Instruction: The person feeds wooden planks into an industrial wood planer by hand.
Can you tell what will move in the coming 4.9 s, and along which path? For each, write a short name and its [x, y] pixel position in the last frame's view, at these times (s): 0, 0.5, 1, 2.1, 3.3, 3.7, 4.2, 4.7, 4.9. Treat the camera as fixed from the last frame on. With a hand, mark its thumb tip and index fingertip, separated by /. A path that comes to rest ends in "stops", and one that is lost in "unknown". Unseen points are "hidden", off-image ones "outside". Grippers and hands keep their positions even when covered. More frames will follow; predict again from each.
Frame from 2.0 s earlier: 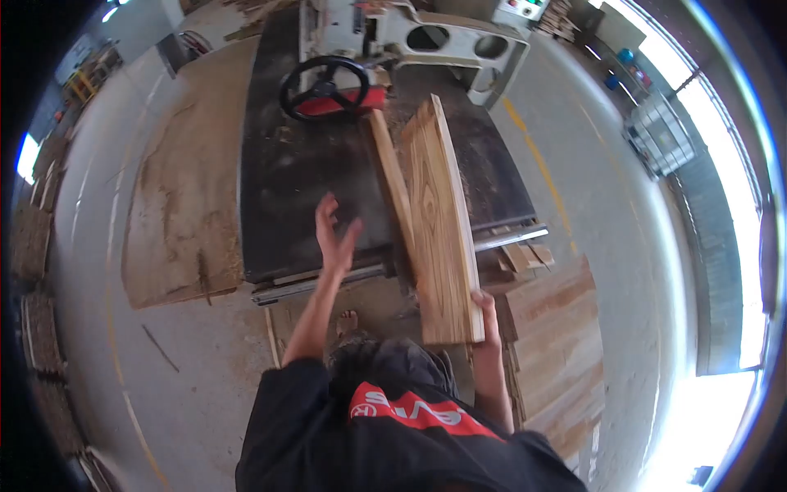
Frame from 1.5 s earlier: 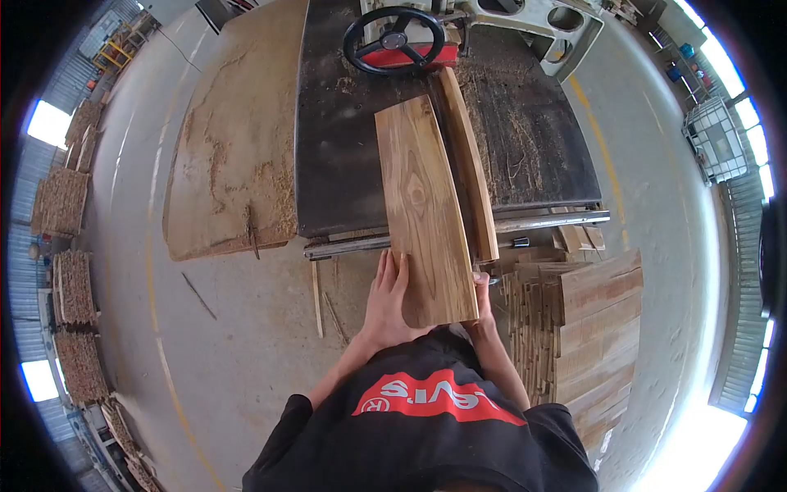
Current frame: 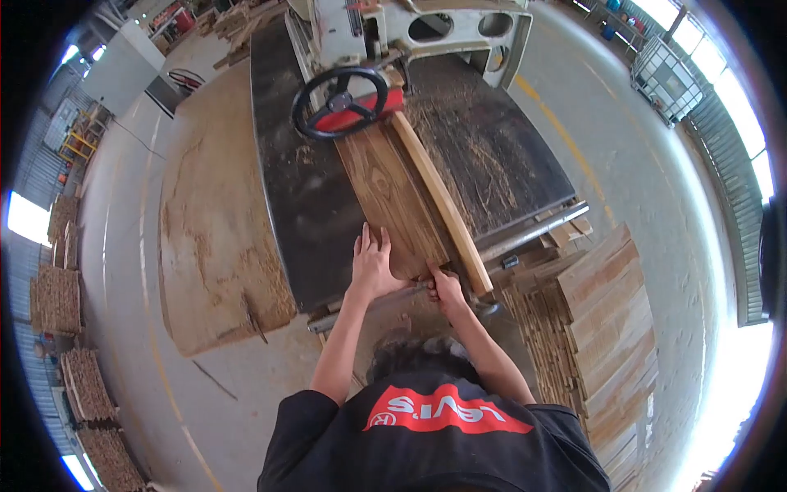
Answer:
wide grained wooden plank: [387, 197] [375, 164] [372, 150] hidden hidden hidden hidden hidden hidden
wide wooden plank with dark streak: hidden hidden hidden [609, 279] [623, 286] [609, 280] [500, 213] [389, 252] [386, 249]
left hand: [412, 280]/[380, 228] [389, 224]/[361, 177] [382, 213]/[361, 170] [410, 230]/[389, 218] [404, 235]/[385, 221] [404, 235]/[387, 222] [402, 232]/[383, 219] [450, 355]/[376, 302] [438, 350]/[368, 295]
right hand: [429, 258]/[424, 276] [407, 204]/[402, 223] [387, 174]/[378, 187] [565, 272]/[590, 283] [608, 303]/[630, 308] [600, 322]/[616, 312] [541, 283]/[547, 254] [448, 297]/[446, 262] [441, 287]/[439, 260]

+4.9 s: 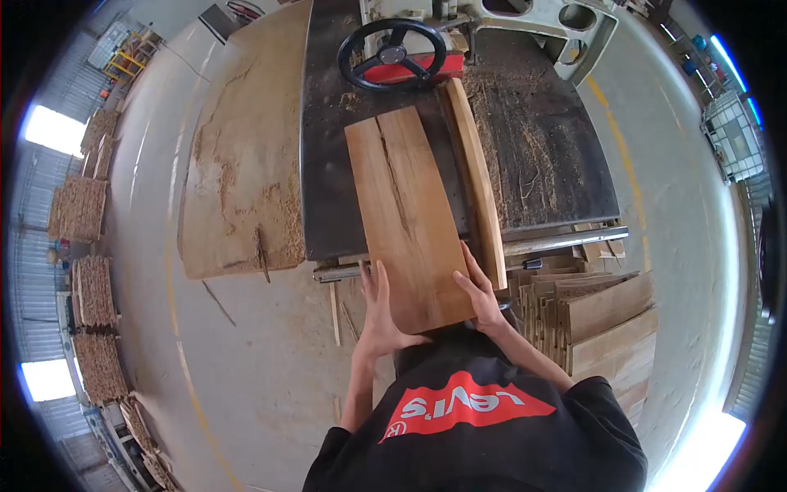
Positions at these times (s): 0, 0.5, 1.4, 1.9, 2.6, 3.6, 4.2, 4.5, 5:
wide wooden plank with dark streak: [406, 219] [428, 181] [421, 132] [410, 119] [420, 103] hidden hidden hidden hidden
pale wooden plank: [612, 341] [612, 341] [612, 341] [612, 341] [612, 341] [615, 339] [623, 342] [620, 359] [620, 349]
left hand: [431, 336]/[375, 261] [433, 293]/[396, 234] [412, 220]/[388, 157] [418, 204]/[377, 171] [412, 193]/[387, 176] [406, 188]/[384, 174] stops
right hand: [454, 273]/[460, 243] [438, 285]/[435, 264] [419, 179]/[420, 171] [410, 138]/[409, 131] [585, 267]/[593, 264] [570, 344]/[592, 352] [581, 355]/[602, 359] [593, 386]/[591, 386] [605, 366]/[608, 371]

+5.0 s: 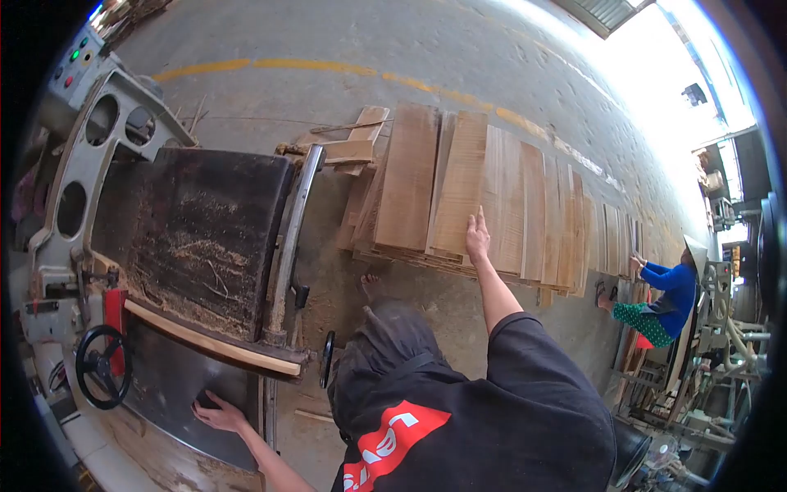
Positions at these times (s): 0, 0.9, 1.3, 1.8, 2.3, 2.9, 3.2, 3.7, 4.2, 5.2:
pale wooden plank: [461, 184] [214, 341] [194, 439] [177, 419] [146, 389] [133, 387] [129, 383] [129, 383] hidden hidden
narrow brown wooden plank: hidden hidden [107, 420] [107, 420] [107, 420] [103, 421] [107, 434] [188, 469] [204, 446] [198, 414]
left hand: [205, 391]/[193, 400] [213, 406]/[198, 407] [319, 442]/[242, 448] [272, 407]/[234, 413] [231, 395]/[193, 389] [131, 411]/[128, 425] [138, 432]/[140, 431] [256, 482]/[246, 458] [274, 469]/[261, 444] [297, 418]/[242, 419]
right hand: [469, 215]/[480, 208] [312, 337]/[298, 308] [260, 405]/[243, 380] [257, 435]/[226, 422] [191, 388]/[184, 382] [152, 364]/[151, 363] [174, 389]/[167, 387] [200, 413]/[191, 401] [235, 433]/[215, 405] [230, 373]/[228, 358]

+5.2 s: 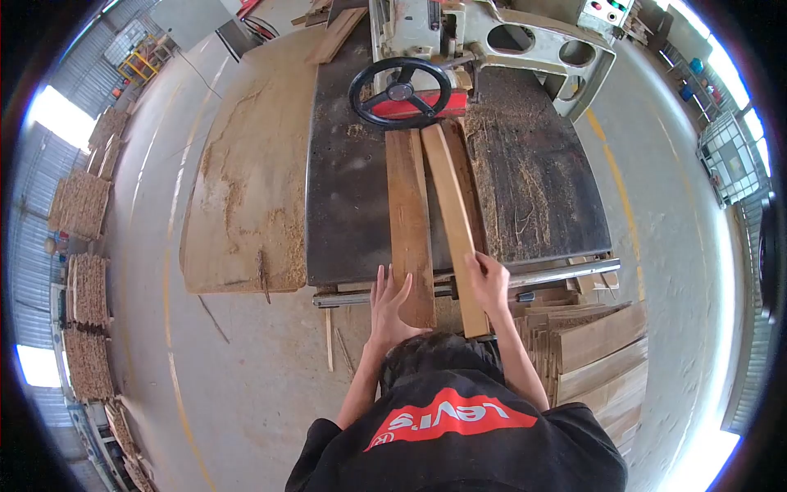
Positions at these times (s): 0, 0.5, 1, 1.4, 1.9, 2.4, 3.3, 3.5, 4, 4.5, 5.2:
long wooden guide strip: [455, 228] [433, 218] [437, 206] [441, 199] [446, 192] [452, 195] [447, 195] [448, 204] [446, 202] [444, 201] [445, 194]
narrow brown wooden plank: [409, 224] [406, 221] [407, 217] [415, 197] [410, 169] [403, 154] hidden hidden hidden hidden hidden
cracked reddish wooden plank: [338, 36] [338, 36] [338, 36] [338, 36] [338, 36] [338, 36] [297, 185] [291, 216] [345, 231] [373, 221] [401, 180]
left hand: [430, 330]/[410, 273] [434, 327]/[410, 275] [432, 327]/[412, 274] [440, 305]/[425, 256] [430, 235]/[414, 181] [326, 146]/[295, 125] [332, 268]/[326, 250] [298, 289]/[333, 269] [379, 325]/[342, 293] [403, 330]/[376, 270] [417, 294]/[406, 230]
right hand: [470, 256]/[476, 249] [428, 264]/[440, 230] [431, 254]/[442, 222] [422, 255]/[442, 222] [437, 247]/[454, 218] [426, 244]/[438, 217] [421, 247]/[435, 217] [420, 246]/[429, 223] [425, 243]/[431, 225] [430, 243]/[436, 222] [432, 240]/[442, 216]

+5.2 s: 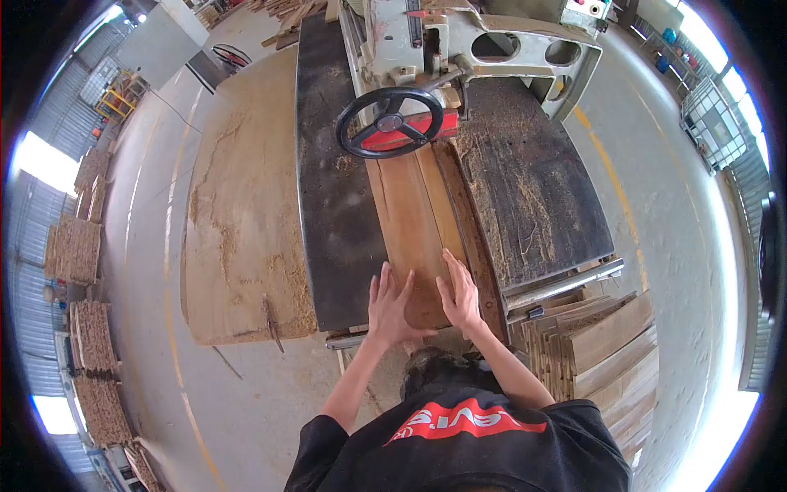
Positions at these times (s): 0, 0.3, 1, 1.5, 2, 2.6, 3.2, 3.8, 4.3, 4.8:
long wooden guide strip: [445, 221] [444, 220] [441, 223] [439, 219] [439, 220] [447, 250] [493, 261] [476, 246] [477, 239] [474, 229]
cracked reddish wooden plank: [407, 234] [403, 208] [381, 173] [381, 173] hidden hidden hidden hidden hidden hidden
narrow pale wooden slat: hidden [317, 46] [317, 46] [289, 127] [314, 203] [353, 256] [385, 312] [431, 280] [451, 246] [443, 204]
left hand: [430, 331]/[412, 270] [417, 280]/[400, 222] [403, 220]/[361, 192] [358, 170]/[322, 153] [388, 255]/[361, 250] [403, 297]/[367, 282] [385, 326]/[414, 312] [475, 344]/[437, 307] [466, 333]/[451, 281] [452, 269]/[436, 215]
right hand: [440, 278]/[447, 252] [439, 275]/[447, 249] [437, 265]/[439, 241] [440, 264]/[437, 245] [433, 273]/[435, 251] [455, 313]/[442, 280] [516, 297]/[529, 253] [491, 282]/[497, 255] [486, 289]/[499, 261] [482, 290]/[503, 261]

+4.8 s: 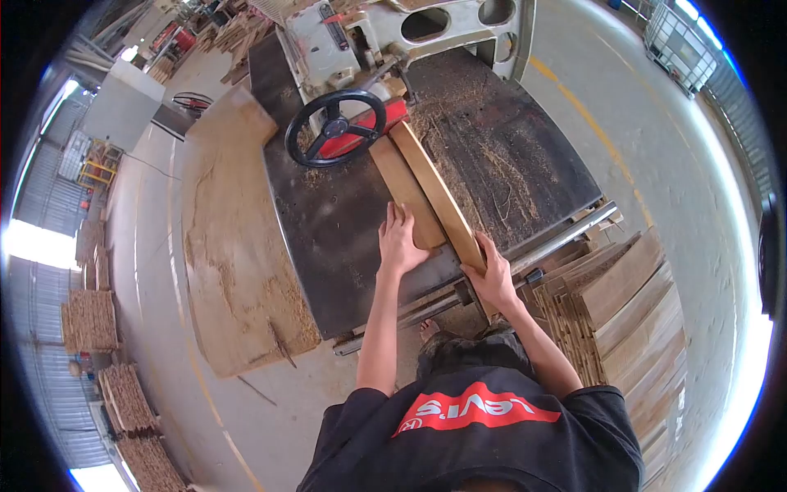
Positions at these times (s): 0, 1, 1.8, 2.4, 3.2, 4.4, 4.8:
narrow pale wooden slat: [406, 191] [372, 160] hidden hidden hidden hidden hidden
narrow grained wooden plank: [250, 117] [244, 263] [366, 305] [407, 279] [434, 238] [373, 192] [373, 192]
left hand: [434, 251]/[405, 203] [286, 285]/[257, 287] [362, 321]/[394, 290] [437, 312]/[393, 299] [460, 323]/[429, 267] [367, 203]/[340, 197] [323, 216]/[282, 226]

